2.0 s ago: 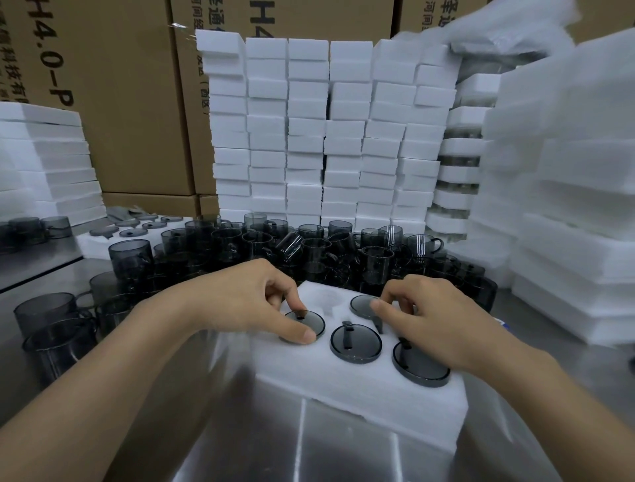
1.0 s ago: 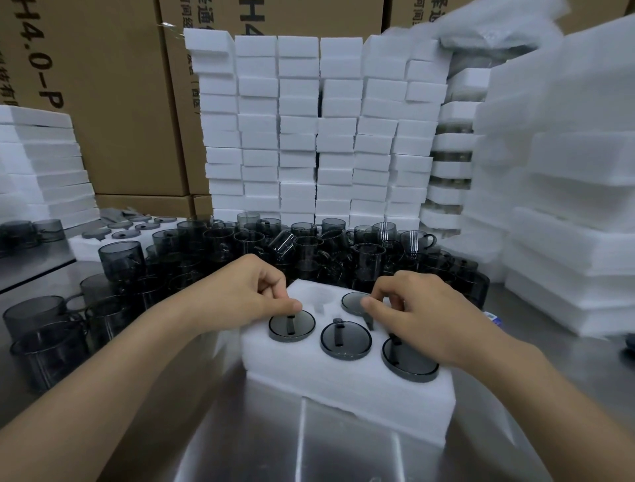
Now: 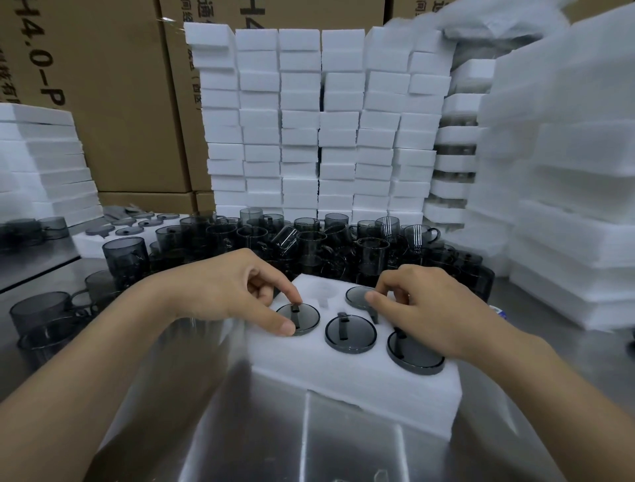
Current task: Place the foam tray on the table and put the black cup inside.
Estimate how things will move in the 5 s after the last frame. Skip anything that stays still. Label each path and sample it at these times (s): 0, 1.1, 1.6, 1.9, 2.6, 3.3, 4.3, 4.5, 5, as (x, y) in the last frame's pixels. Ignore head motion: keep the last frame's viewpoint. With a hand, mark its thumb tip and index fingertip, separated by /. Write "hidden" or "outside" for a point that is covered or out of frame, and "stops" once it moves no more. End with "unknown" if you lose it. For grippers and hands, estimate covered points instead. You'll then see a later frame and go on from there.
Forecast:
black glass cup: hidden hidden hidden (440, 273) (441, 254) (354, 226) (342, 234) (343, 233) (341, 228)
left hand: (293, 326)/(304, 303) (307, 285)/(277, 300) (312, 289)/(316, 280) (310, 285)/(314, 284) (307, 286)/(310, 294) (338, 267)/(322, 193) (333, 253)/(321, 204) (332, 253)/(320, 202) (331, 247)/(317, 195)
right hand: (369, 291)/(385, 309) (370, 289)/(369, 293) (419, 270)/(411, 254) (429, 280)/(421, 255) (430, 248)/(423, 252) (371, 253)/(359, 242) (355, 264)/(370, 225) (357, 263)/(371, 223) (361, 262)/(373, 214)

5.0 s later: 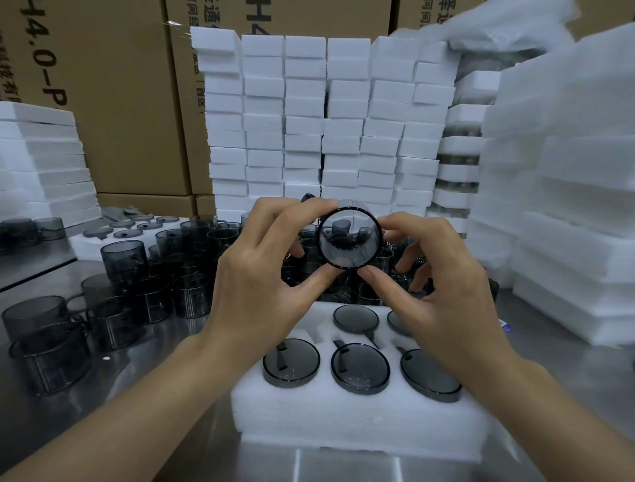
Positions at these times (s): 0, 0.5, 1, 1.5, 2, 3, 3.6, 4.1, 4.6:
black glass cup: (349, 238) (356, 247) (362, 250) (364, 248) (380, 252) (381, 239) (362, 226) (357, 247) (352, 235)
left hand: (338, 257)/(325, 203) (337, 239)/(342, 222) (326, 232)/(336, 217) (329, 243)/(351, 222) (353, 274)/(364, 211) (334, 238)/(341, 239) (356, 266)/(342, 205) (347, 275)/(344, 211) (347, 264)/(330, 205)
right hand: (369, 272)/(382, 224) (360, 280)/(376, 221) (356, 285)/(376, 224) (357, 282)/(381, 225) (362, 281)/(385, 223) (357, 272)/(410, 232) (393, 227)/(345, 236) (362, 259)/(362, 240) (373, 251)/(364, 236)

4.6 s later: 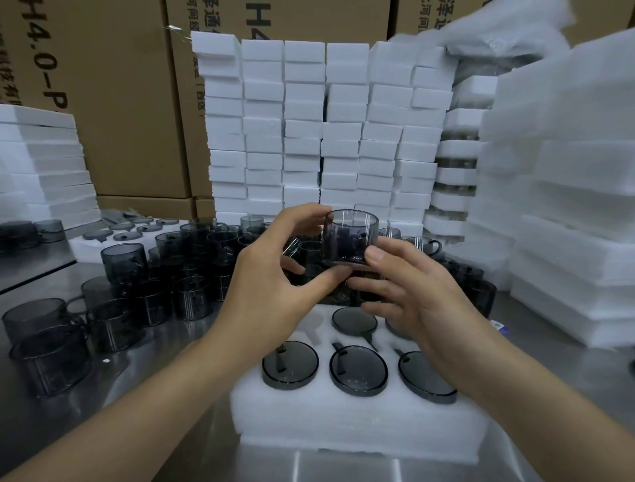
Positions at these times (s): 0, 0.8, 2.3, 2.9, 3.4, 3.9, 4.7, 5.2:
black glass cup: (350, 238) (354, 261) (312, 295) (301, 303) (302, 309) (301, 314) stops
left hand: (346, 267)/(329, 209) (337, 252)/(343, 226) (335, 277)/(323, 264) (323, 296)/(311, 278) (326, 305)/(308, 287) (325, 315)/(309, 300) (375, 360)/(374, 298) (350, 301)/(355, 298)
right hand: (371, 255)/(362, 239) (370, 263)/(361, 240) (394, 254)/(392, 252) (391, 263)/(390, 260) (391, 267)/(388, 263) (392, 269)/(387, 271) (448, 299)/(454, 275) (435, 300)/(436, 295)

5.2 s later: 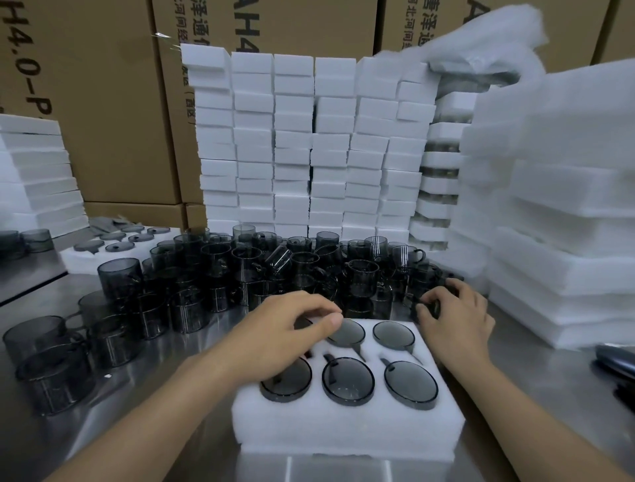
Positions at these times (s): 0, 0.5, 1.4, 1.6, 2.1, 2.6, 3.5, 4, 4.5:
black glass cup: (439, 302) (380, 244) (337, 248) (341, 248) (332, 254) (342, 265) (340, 266) (334, 268) (340, 264)
left hand: (340, 315)/(345, 311) (330, 293)/(328, 243) (332, 274)/(317, 216) (321, 250)/(322, 219) (305, 233)/(344, 259) (318, 246)/(350, 273) (334, 259)/(345, 270) (335, 271)/(329, 255) (345, 273)/(331, 246)
right hand: (419, 308)/(420, 303) (380, 263)/(379, 261) (350, 292)/(365, 237) (347, 298)/(368, 232) (337, 303)/(355, 236) (344, 295)/(355, 248) (345, 292)/(362, 261) (351, 294)/(357, 265) (351, 291)/(364, 241)

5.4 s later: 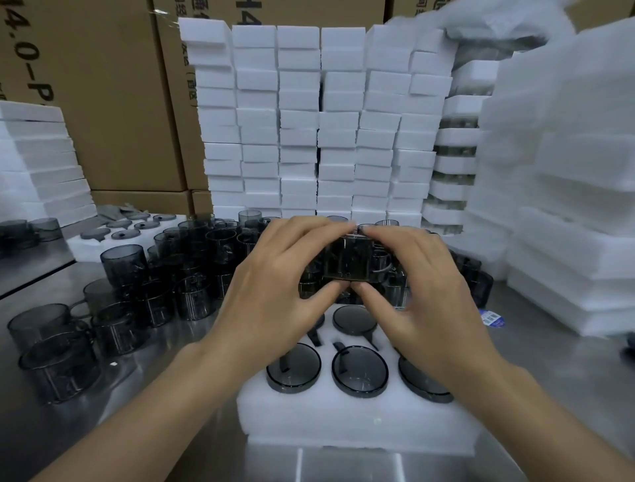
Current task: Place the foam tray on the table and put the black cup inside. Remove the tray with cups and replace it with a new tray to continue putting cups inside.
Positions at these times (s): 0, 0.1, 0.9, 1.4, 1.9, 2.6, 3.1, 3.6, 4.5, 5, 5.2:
white foam tray with cups: (359, 380) (359, 380) (359, 380) (359, 380) (362, 389) (144, 139) (13, 269) (54, 272) (38, 273) stops
black glass cup: (310, 320) (310, 320) (310, 320) (310, 320) (283, 333) (43, 123) outside outside hidden hidden hidden
black glass cup: (349, 256) (350, 251) (389, 263) (443, 284) (445, 296) (445, 298) (444, 298) stops
left hand: (338, 278)/(343, 222) (342, 276)/(338, 213) (342, 290)/(348, 234) (315, 319)/(324, 305) (289, 381)/(279, 351) (88, 179)/(78, 174) outside (36, 266)/outside outside outside (452, 191)/(492, 151)
right hand: (362, 282)/(368, 229) (363, 279)/(372, 228) (378, 281)/(387, 248) (427, 307)/(427, 275) (430, 315)/(424, 282) (432, 322)/(427, 287) unknown

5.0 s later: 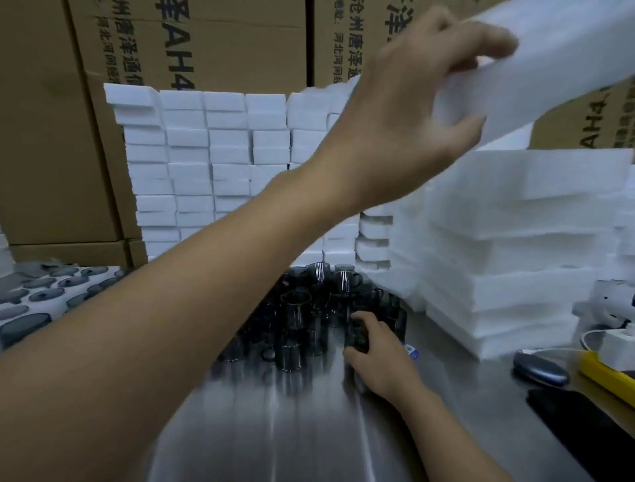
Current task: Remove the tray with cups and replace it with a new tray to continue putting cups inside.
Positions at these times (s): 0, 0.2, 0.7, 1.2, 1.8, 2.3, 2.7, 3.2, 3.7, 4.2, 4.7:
black glass cup: (359, 336) (359, 336) (360, 332) (360, 331) (362, 329) (292, 312) (265, 316) (282, 294) (263, 313) (258, 309) (249, 292)
empty white foam tray: (541, 65) (394, 149) (245, 430) (260, 407) (257, 416) stops
left hand: (469, 109)/(489, 48) (293, 272)/(309, 245) outside/(211, 432) (289, 448)/(304, 363) (215, 342)/(193, 361) (235, 338)/(236, 310) (244, 341)/(234, 287) (242, 343)/(245, 287) (250, 347)/(241, 284) (243, 331)/(234, 285) (237, 324)/(219, 275)
right hand: (346, 347)/(351, 314) (345, 347)/(350, 314) (350, 349)/(351, 317) (346, 345)/(351, 313) (342, 338)/(358, 312) (279, 334)/(287, 285) (269, 339)/(267, 285) (284, 321)/(291, 264) (289, 290)/(268, 294) (287, 296)/(271, 282) (265, 318)/(251, 304)

